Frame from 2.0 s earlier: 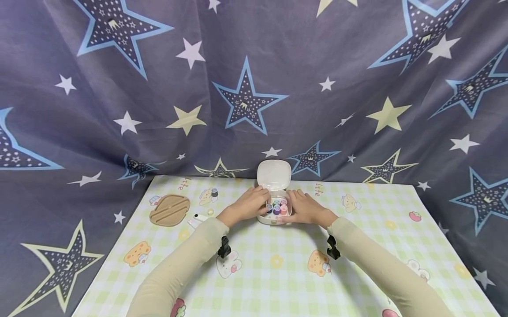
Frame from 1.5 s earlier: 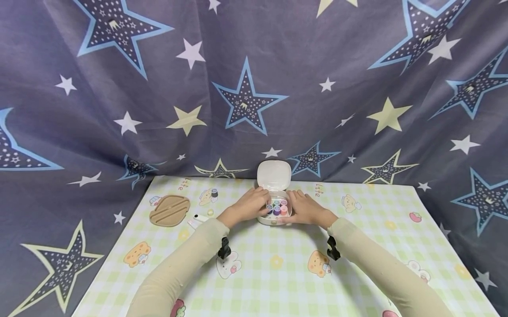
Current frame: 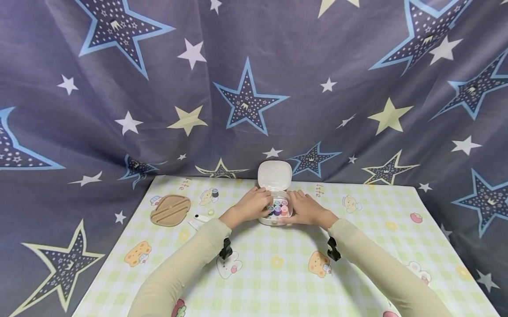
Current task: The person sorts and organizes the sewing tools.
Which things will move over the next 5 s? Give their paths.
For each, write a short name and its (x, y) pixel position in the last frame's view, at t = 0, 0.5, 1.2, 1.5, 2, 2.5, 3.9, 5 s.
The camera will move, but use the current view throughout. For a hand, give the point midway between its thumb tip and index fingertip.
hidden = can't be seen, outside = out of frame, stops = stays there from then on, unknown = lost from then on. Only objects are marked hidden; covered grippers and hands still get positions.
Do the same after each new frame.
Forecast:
dark gray thread spool: (215, 193) (215, 193) (215, 193) (215, 193) (215, 193) (215, 192) (214, 192) (234, 187)
left hand: (263, 208) (264, 204) (232, 191) (219, 188) (212, 188) (212, 190) (211, 191) (232, 185)

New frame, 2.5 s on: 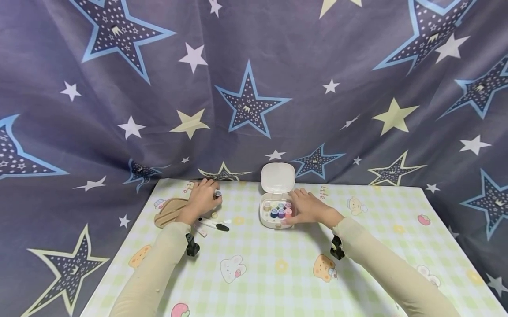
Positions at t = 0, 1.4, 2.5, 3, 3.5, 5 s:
dark gray thread spool: (217, 195) (217, 194) (237, 190) (253, 191) (263, 198) (266, 210)
left hand: (215, 193) (214, 194) (235, 188) (250, 194) (260, 202) (262, 210)

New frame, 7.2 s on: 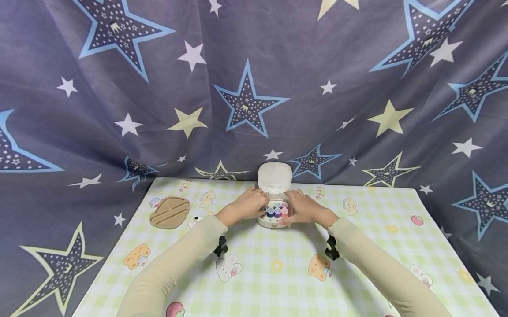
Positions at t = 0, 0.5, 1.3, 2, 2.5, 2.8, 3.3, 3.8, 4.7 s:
brown divider tray: (170, 212) (170, 212) (170, 212) (170, 212) (170, 212) (171, 212) (173, 212) (174, 209) (210, 198)
left hand: (257, 211) (257, 212) (259, 212) (223, 195) (176, 200) (169, 206) (169, 209) (169, 208) (205, 196)

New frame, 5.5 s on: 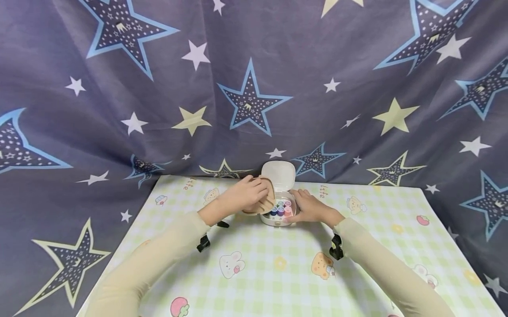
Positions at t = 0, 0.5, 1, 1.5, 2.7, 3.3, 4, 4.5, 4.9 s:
brown divider tray: (259, 195) (271, 200) (277, 203) stops
left hand: (258, 197) (270, 203) (274, 199) (275, 201) (277, 205) (276, 206) (274, 208) (270, 201) (258, 183)

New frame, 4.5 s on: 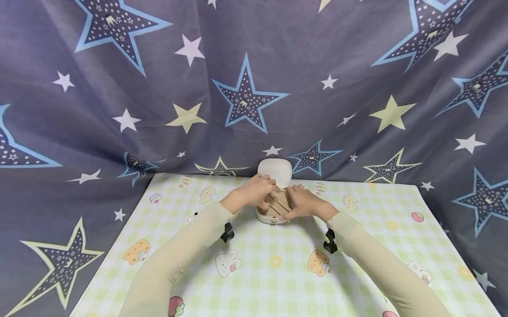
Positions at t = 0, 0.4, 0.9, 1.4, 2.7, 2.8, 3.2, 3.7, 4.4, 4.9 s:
white thread snips with black cap: (196, 214) (196, 214) (196, 214) (196, 214) (210, 222) (210, 222) (211, 222) (223, 210) (266, 200) (276, 202)
left hand: (267, 199) (254, 181) (226, 183) (211, 210) (203, 220) (203, 220) (206, 219) (220, 203) (257, 196) (269, 199)

